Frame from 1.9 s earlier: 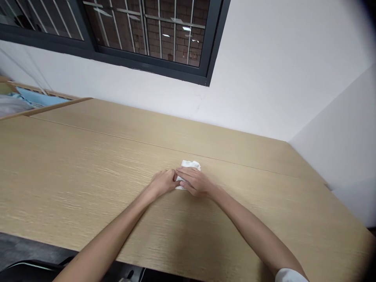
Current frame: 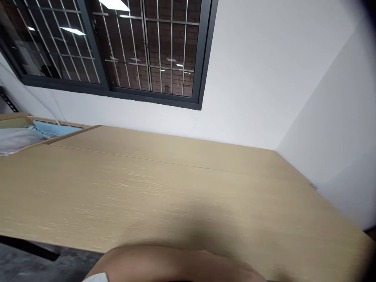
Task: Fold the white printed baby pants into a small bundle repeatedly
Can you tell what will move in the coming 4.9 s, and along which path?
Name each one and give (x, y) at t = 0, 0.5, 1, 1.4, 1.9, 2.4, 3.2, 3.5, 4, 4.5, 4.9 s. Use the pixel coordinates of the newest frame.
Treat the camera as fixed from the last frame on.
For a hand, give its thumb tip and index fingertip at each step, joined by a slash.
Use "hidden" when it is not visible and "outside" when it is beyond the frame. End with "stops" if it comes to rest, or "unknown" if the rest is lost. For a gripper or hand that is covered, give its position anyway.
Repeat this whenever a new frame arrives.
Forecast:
white printed baby pants: hidden hidden (265, 250) (197, 206) (198, 197) (199, 194) (189, 190) (184, 195) (184, 190) (185, 193) (184, 193)

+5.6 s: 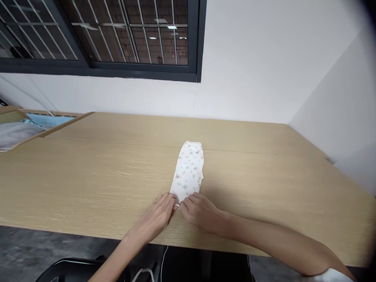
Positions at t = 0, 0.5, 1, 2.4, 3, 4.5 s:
white printed baby pants: (188, 173) (191, 170) (191, 162) (191, 162) (193, 161) (195, 160)
left hand: (175, 207)/(177, 209) (172, 165)/(172, 161) (197, 181)/(196, 175) (185, 177)/(187, 178) (183, 164)/(186, 163) (192, 167)/(192, 160)
right hand: (188, 211)/(186, 214) (194, 157)/(192, 158) (197, 149)/(194, 150) (197, 162)/(195, 157) (203, 169)/(200, 169) (199, 167)/(199, 154)

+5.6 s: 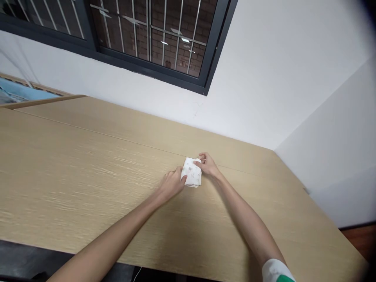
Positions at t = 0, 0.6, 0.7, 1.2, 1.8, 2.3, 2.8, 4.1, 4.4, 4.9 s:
white printed baby pants: (192, 172) (191, 171) (191, 171) (191, 171) (195, 178) outside outside (191, 218) (196, 210) (197, 194)
left hand: (184, 175)/(182, 171) (192, 194)/(196, 189) (192, 193)/(196, 188) (192, 185)/(194, 181) (189, 184)/(187, 184) outside/(220, 273) outside (180, 173)/(183, 170) (187, 179)/(186, 165) (208, 186)/(204, 179)
right hand: (194, 162)/(198, 155) (186, 179)/(178, 173) (187, 178)/(179, 172) (199, 168)/(199, 158) (203, 178)/(201, 172) (264, 276)/(266, 271) (258, 281)/(261, 274) (214, 173)/(213, 171) (212, 167)/(208, 166) (214, 158)/(214, 156)

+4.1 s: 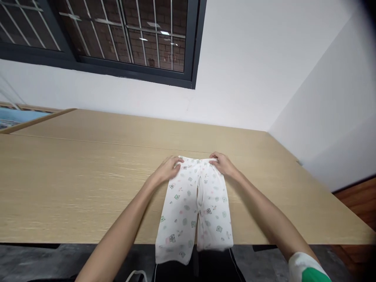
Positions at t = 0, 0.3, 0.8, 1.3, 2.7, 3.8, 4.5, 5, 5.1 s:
white printed baby pants: (196, 202) (200, 196) (200, 183) (200, 181) (188, 180) (188, 181) (192, 167) (190, 161) (190, 162)
left hand: (180, 165)/(183, 162) (188, 170)/(185, 158) (208, 172)/(203, 168) (233, 215)/(228, 216) (190, 234)/(192, 218) (178, 217)/(183, 212) (177, 181)/(180, 173) (192, 177)/(191, 173) (194, 180)/(192, 172)
right hand: (211, 161)/(210, 159) (210, 156)/(206, 156) (211, 147)/(211, 146) (212, 148)/(212, 147) (175, 215)/(164, 199) (185, 184)/(184, 181) (198, 166)/(193, 167) (193, 148)/(190, 147) (187, 154)/(183, 149)

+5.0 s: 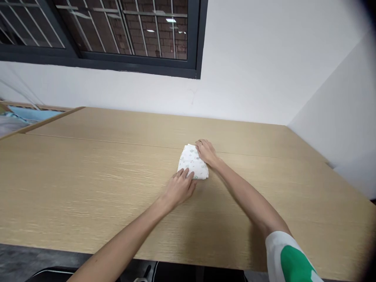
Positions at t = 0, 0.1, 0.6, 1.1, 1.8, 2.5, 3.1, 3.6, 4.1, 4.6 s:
left hand: (194, 182)/(194, 176) (196, 186)/(195, 175) (199, 189)/(196, 176) (196, 189)/(194, 175) (181, 169)/(184, 169) (188, 177)/(188, 166) (193, 168)/(191, 155) (192, 172)/(187, 156) (184, 165)/(186, 158) unknown
right hand: (196, 147)/(193, 146) (189, 155)/(186, 149) (181, 175)/(175, 167) (188, 161)/(184, 151) (195, 177)/(195, 177) (195, 156)/(194, 154) (186, 164)/(185, 153) (195, 178)/(192, 155) (199, 160)/(192, 153) (194, 155)/(197, 146)

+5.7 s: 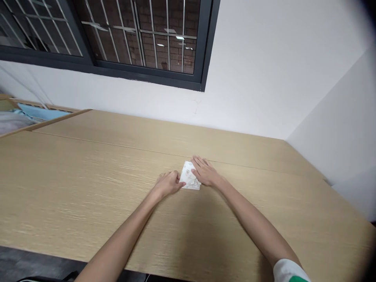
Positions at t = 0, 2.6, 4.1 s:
white printed baby pants: (190, 175) (253, 265) (203, 190)
left hand: (184, 183)/(179, 182) (238, 224)/(220, 193) (253, 250)/(237, 232)
right hand: (192, 170)/(190, 160) (333, 244)/(329, 226) (217, 155)/(218, 155)

